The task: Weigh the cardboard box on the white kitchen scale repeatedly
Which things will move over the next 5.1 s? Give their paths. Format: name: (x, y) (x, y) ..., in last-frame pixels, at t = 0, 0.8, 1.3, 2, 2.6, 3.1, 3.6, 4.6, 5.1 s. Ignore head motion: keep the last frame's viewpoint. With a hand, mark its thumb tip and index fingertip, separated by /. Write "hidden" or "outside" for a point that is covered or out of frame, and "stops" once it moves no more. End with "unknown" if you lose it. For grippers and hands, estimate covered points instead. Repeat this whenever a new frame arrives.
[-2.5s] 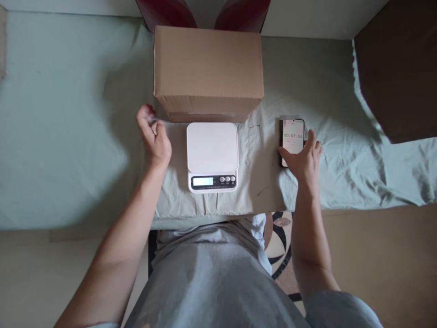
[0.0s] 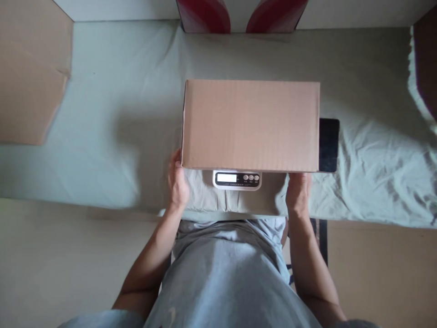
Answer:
small brown cardboard box: (251, 126) (261, 56) (251, 73) (250, 75) (270, 62) (252, 123) (252, 122) (276, 54) (248, 75)
left hand: (178, 164)/(182, 149) (190, 102)/(189, 78) (192, 110)/(190, 98) (197, 126)/(192, 106) (201, 141)/(187, 97) (196, 173)/(180, 140) (189, 169)/(193, 154) (202, 130)/(171, 80) (206, 103)/(194, 78)
right hand: (303, 176)/(302, 153) (328, 107)/(322, 76) (307, 113)/(298, 98) (293, 122)/(293, 108) (341, 138)/(327, 111) (319, 178)/(315, 147) (284, 165)/(278, 162) (319, 143)/(348, 98) (283, 118)/(293, 86)

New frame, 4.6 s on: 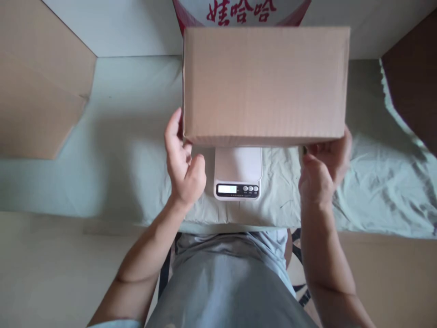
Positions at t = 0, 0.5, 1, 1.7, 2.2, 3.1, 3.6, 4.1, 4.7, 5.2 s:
small brown cardboard box: (265, 87) (243, 99) (244, 99) (244, 99) (246, 96) (248, 141) (248, 140) (248, 140) (270, 73) (244, 98)
left hand: (205, 147)/(181, 109) (207, 122)/(197, 103) (196, 144)/(197, 125) (198, 144)/(202, 128) (202, 129)/(202, 105) (195, 184)/(190, 157) (192, 173)/(193, 162) (192, 174)/(196, 163) (204, 148)/(181, 113) (205, 125)/(196, 107)
right hand: (305, 157)/(325, 120) (275, 135)/(282, 108) (273, 152)/(271, 135) (272, 152)/(269, 137) (275, 130)/(273, 115) (279, 187)/(290, 161) (275, 180)/(273, 179) (276, 179)/(275, 180) (296, 158)/(313, 129) (269, 135)/(275, 115)

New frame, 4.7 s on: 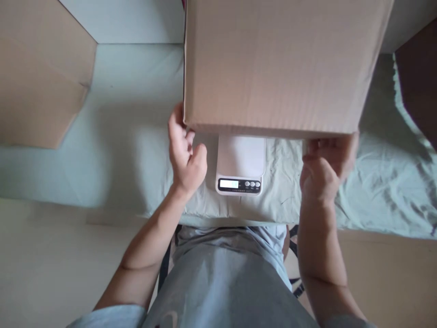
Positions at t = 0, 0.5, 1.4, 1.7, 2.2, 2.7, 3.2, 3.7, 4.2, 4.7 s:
small brown cardboard box: (280, 62) (249, 90) (249, 90) (249, 90) (264, 93) (253, 133) (253, 134) (253, 134) (264, 111) (254, 86)
left hand: (208, 140)/(186, 103) (209, 118)/(200, 99) (199, 137)/(192, 115) (197, 119)/(188, 101) (201, 139)/(193, 112) (198, 173)/(194, 147) (194, 161)/(190, 149) (190, 164)/(185, 151) (196, 165)/(187, 135) (209, 109)/(201, 97)
right hand: (302, 153)/(322, 123) (274, 129)/(281, 109) (279, 146)/(300, 123) (280, 133)/(299, 109) (290, 156)/(302, 139) (278, 184)/(287, 161) unknown

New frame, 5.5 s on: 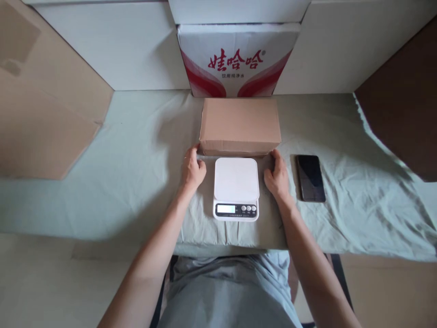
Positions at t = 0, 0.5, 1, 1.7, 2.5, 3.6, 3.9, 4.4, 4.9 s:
small brown cardboard box: (240, 126) (240, 126) (247, 140) (242, 163) (242, 163) (240, 125) stops
left hand: (200, 162)/(200, 146) (202, 152)/(197, 128) (198, 180)/(200, 159) (194, 189)/(185, 167) (186, 191)/(187, 177) (203, 145)/(204, 138) (198, 156)/(195, 144) (198, 163)/(205, 155) (194, 160)/(196, 145)
right hand: (268, 171)/(272, 150) (267, 161)/(270, 138) (279, 191)/(282, 166) (277, 197)/(288, 173) (279, 198)/(279, 185) (274, 155)/(274, 138) (272, 166)/(278, 148) (267, 171)/(264, 159) (271, 166)/(274, 149)

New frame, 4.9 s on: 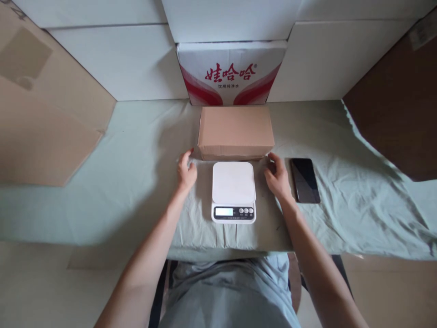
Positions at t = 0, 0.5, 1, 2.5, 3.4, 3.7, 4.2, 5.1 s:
small brown cardboard box: (236, 132) (241, 127) (239, 169) (240, 166) (235, 133) (235, 132) (235, 132) (242, 154)
left hand: (192, 164)/(194, 150) (197, 164)/(196, 148) (194, 203)/(194, 183) (193, 205)/(187, 184) (201, 163)/(191, 141) (194, 170)/(188, 149) (195, 171)/(192, 151) (200, 192)/(195, 168)
right hand: (266, 169)/(269, 152) (266, 167)/(270, 151) (266, 206)/(267, 186) (289, 203)/(291, 181) (266, 159)/(271, 142) (264, 169)/(266, 150) (263, 172)/(262, 154) (274, 195)/(277, 172)

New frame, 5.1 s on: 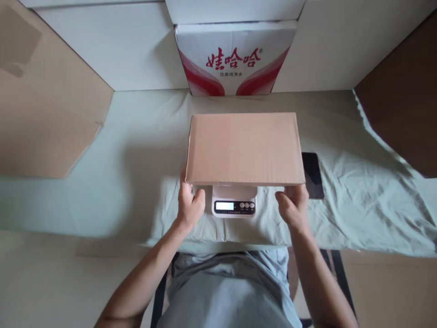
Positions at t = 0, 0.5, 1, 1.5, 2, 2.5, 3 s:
small brown cardboard box: (244, 149) (239, 161) (240, 160) (240, 159) (249, 110) (239, 126) (240, 126)
left hand: (201, 187)/(196, 163) (195, 190)/(189, 170) (193, 190)/(193, 175) (190, 202)/(187, 180) (205, 163)/(199, 131) (203, 162)/(199, 140) (198, 167)/(197, 149)
right hand: (277, 191)/(281, 168) (273, 194)/(282, 170) (271, 191)/(270, 179) (277, 202)/(289, 180) (276, 159)/(285, 137) (265, 163)/(272, 140) (268, 170)/(269, 152)

